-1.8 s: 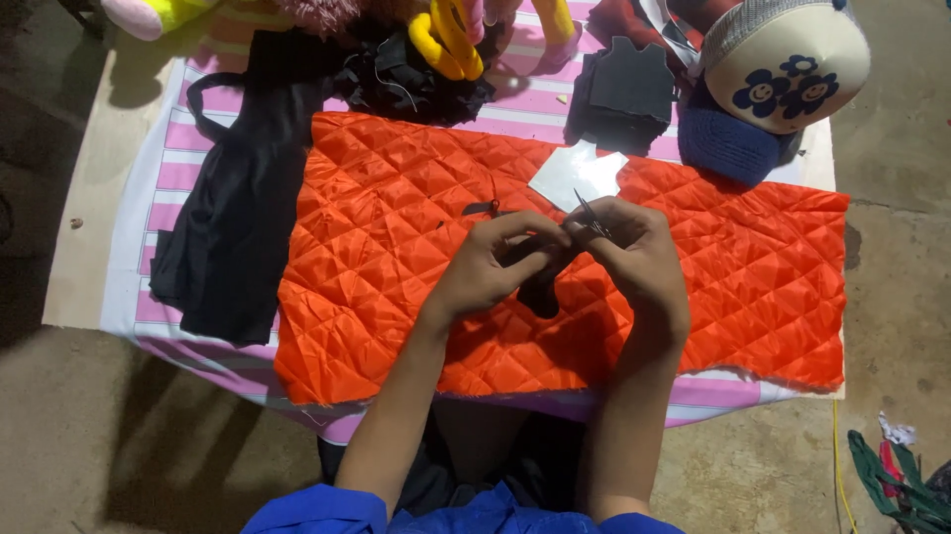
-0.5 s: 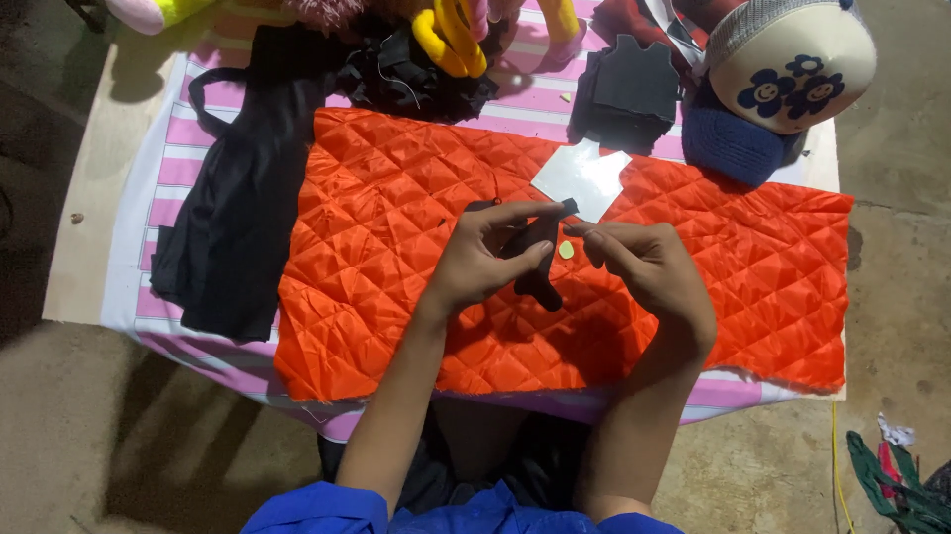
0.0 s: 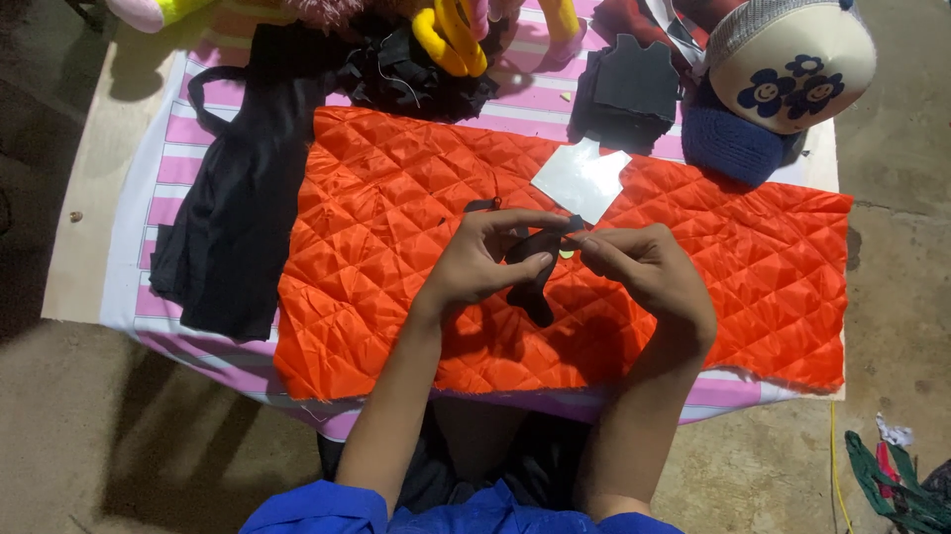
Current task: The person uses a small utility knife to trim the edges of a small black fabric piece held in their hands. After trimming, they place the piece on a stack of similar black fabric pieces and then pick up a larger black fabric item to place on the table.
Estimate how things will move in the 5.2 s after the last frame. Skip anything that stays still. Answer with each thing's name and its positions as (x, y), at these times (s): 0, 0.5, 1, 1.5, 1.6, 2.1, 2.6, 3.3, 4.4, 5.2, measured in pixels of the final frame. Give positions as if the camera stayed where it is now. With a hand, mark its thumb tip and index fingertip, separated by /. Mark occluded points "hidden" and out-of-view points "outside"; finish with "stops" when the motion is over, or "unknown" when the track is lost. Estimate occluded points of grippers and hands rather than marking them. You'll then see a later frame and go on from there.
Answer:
metal thread snips: (585, 240) (585, 244) (585, 245) (584, 242) (584, 242) (583, 240) (583, 240) (583, 260) (569, 265) (569, 265)
small black vest-shaped fabric piece: (536, 267) (533, 270) (532, 269) (536, 266) (536, 266) (533, 263) (531, 266) (539, 246) (538, 244) (563, 229)
left hand: (555, 262)/(567, 218) (556, 264)/(570, 218) (555, 264)/(569, 219) (556, 264)/(569, 214) (556, 262)/(569, 213) (551, 255)/(560, 203) (555, 261)/(568, 205) (538, 214)/(530, 166) (537, 260)/(554, 227) (532, 227)/(544, 215)
right hand: (577, 241)/(586, 285) (578, 246)/(573, 280) (579, 249)/(571, 279) (580, 243)/(558, 249) (580, 244)/(560, 250) (584, 242)/(560, 242) (584, 240)/(561, 245) (561, 265)/(553, 219) (570, 237)/(569, 223) (593, 225)/(592, 211)

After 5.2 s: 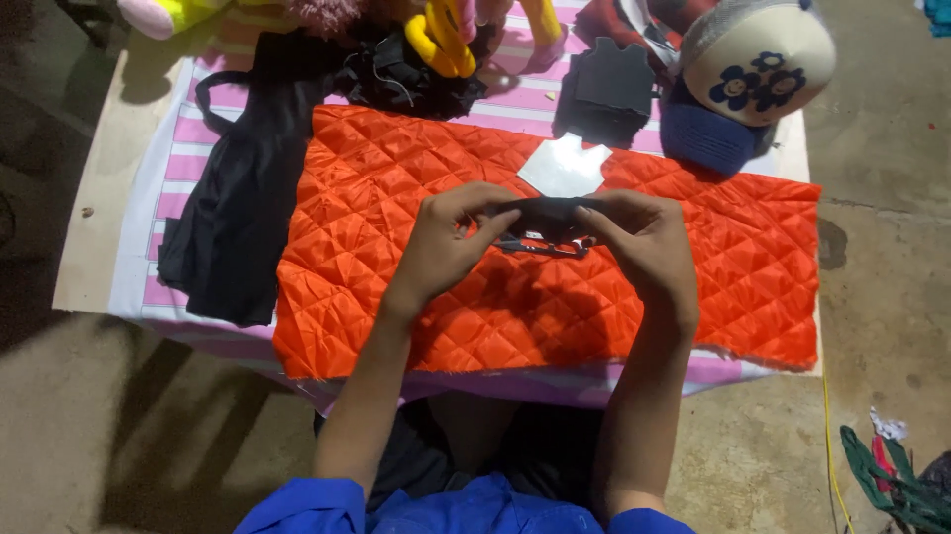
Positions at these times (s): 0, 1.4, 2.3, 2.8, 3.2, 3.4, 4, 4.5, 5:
metal thread snips: (544, 246) (544, 246) (544, 246) (544, 246) (544, 246) (544, 246) (544, 246) (589, 260) (600, 271)
small black vest-shaped fabric piece: (545, 217) (677, 101) (675, 58) (671, 65) (669, 72) (666, 70) (652, 69) stops
black fabric offcut: (479, 207) (479, 207) (479, 207) (479, 207) (479, 207) (479, 207) (479, 207) (542, 233) (513, 229)
left hand: (515, 214)/(526, 202) (637, 92)/(643, 86) (627, 82)/(636, 76) (623, 98)/(623, 94) (638, 108)/(628, 96) (648, 110)/(641, 101) (632, 142)/(641, 120) (535, 247)/(551, 222) (502, 232)/(510, 217)
right hand: (575, 212)/(574, 199) (709, 116)/(706, 100) (698, 93)/(695, 81) (691, 106)/(689, 96) (691, 92)/(692, 83) (680, 93)/(681, 76) (649, 145)/(655, 121) (603, 283)/(607, 254) (503, 249)/(496, 218)

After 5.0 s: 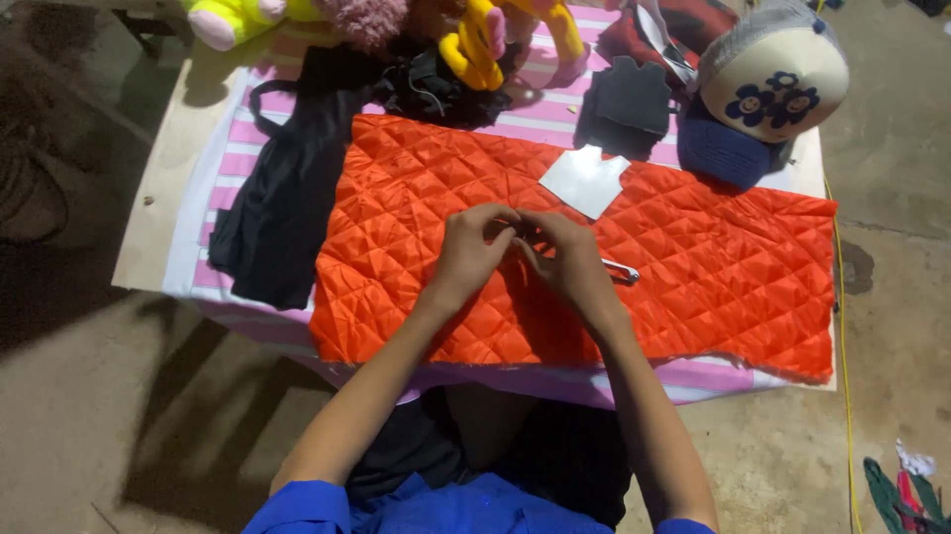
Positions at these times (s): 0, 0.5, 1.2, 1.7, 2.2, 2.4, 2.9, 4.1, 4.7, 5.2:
black fabric offcut: (523, 234) (483, 181) hidden hidden hidden hidden hidden hidden hidden hidden
larger black fabric panel: hidden hidden hidden (315, 240) (311, 262) (310, 265) (309, 265) (291, 259) (435, 368) (494, 313)
left hand: (512, 231)/(520, 219) (464, 172)/(468, 162) (302, 266)/(300, 244) (280, 271)/(276, 258) (312, 282)/(304, 258) (297, 270)/(300, 267) (294, 264)/(304, 259) (273, 247)/(281, 239) (392, 350)/(400, 364) (507, 237)/(503, 206)
right hand: (511, 243)/(508, 215) (479, 177)/(476, 170) (361, 263)/(340, 245) (325, 271)/(327, 268) (321, 253)/(309, 254) (326, 249)/(314, 248) (326, 267)/(306, 258) (319, 211)/(304, 207) (528, 309)/(523, 297) (572, 218)/(567, 191)

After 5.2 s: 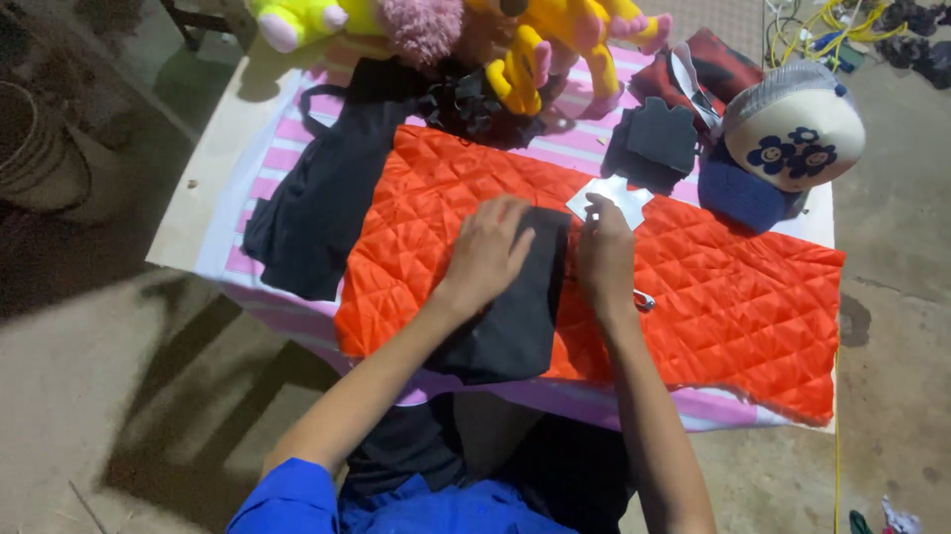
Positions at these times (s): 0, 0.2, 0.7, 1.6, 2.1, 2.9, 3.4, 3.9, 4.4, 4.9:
white vest-shaped template: (609, 202) (609, 202) (609, 202) (605, 197) (613, 188) (535, 231) (538, 229) (537, 231) (538, 237) (539, 239)
left hand: (530, 233)/(528, 203) (554, 287)/(548, 241) (565, 287)/(562, 235) (565, 283)/(561, 233) (566, 264)/(565, 204) (533, 265)/(528, 219) (539, 264)/(531, 219) (534, 264)/(530, 218) (534, 263)/(532, 222) (535, 267)/(530, 227)
right hand: (593, 220)/(590, 194) (621, 248)/(604, 203) (586, 229)/(591, 214) (600, 222)/(621, 214) (616, 218)/(632, 201) (543, 260)/(544, 248) (538, 266)/(537, 247) (538, 268)/(537, 251) stops

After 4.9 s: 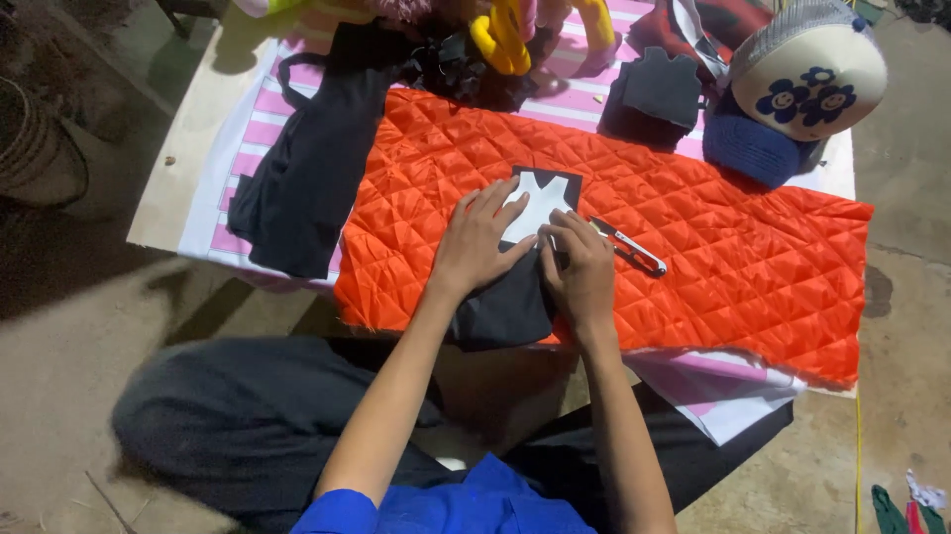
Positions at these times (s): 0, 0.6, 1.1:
left hand: (535, 239)/(529, 198) (527, 237)/(510, 193) (518, 222)/(522, 206)
right hand: (541, 240)/(543, 223) (542, 234)/(562, 209) (573, 219)/(585, 198)

